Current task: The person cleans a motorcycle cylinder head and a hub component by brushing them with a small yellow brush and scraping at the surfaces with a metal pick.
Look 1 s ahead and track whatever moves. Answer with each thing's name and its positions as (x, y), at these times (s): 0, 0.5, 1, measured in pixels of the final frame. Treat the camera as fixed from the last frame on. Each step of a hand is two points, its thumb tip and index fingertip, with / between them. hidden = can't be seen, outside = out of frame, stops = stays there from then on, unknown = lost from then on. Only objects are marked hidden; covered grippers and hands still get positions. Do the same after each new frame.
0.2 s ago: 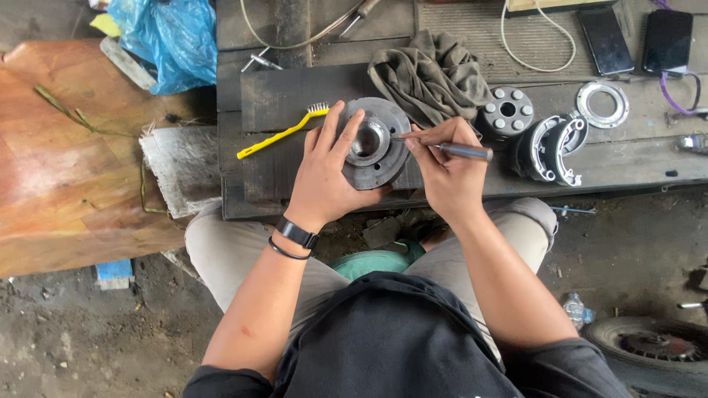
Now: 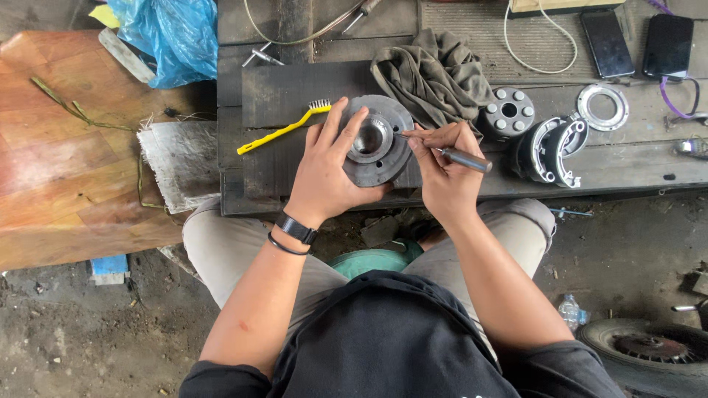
metal pick with gray handle: (446, 153) (444, 165) (431, 179)
right hand: (413, 137)/(426, 147) (404, 153)/(424, 164) (396, 167)/(413, 178)

